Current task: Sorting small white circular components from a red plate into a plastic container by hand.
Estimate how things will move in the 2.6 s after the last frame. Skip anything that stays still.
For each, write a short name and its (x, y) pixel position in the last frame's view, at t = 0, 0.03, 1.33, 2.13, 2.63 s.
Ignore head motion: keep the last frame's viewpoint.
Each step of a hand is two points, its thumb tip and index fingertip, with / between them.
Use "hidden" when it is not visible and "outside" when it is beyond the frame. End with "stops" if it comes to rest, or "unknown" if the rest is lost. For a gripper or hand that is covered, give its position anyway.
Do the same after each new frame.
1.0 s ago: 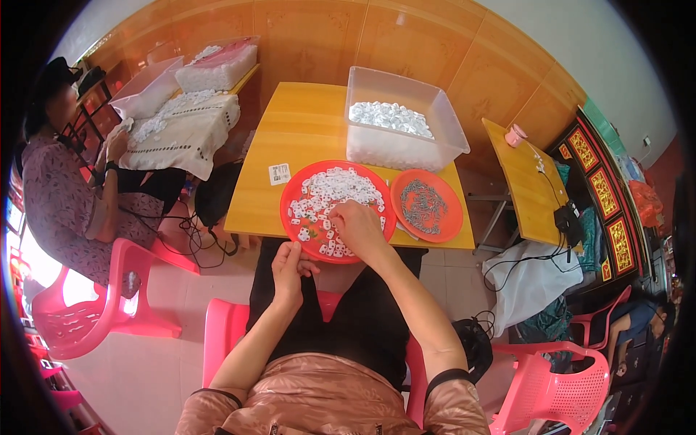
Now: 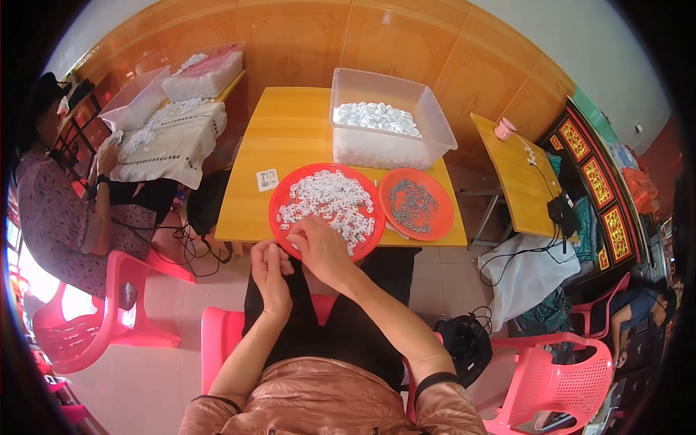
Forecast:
left hand: (277, 246)/(282, 246) (278, 245)/(284, 244) (302, 255)/(307, 250) (303, 252)/(307, 249) (320, 250)/(320, 244)
right hand: (298, 235)/(303, 235) (299, 237)/(303, 237) (376, 232)/(363, 227) (354, 217)/(357, 220) (342, 225)/(344, 225)

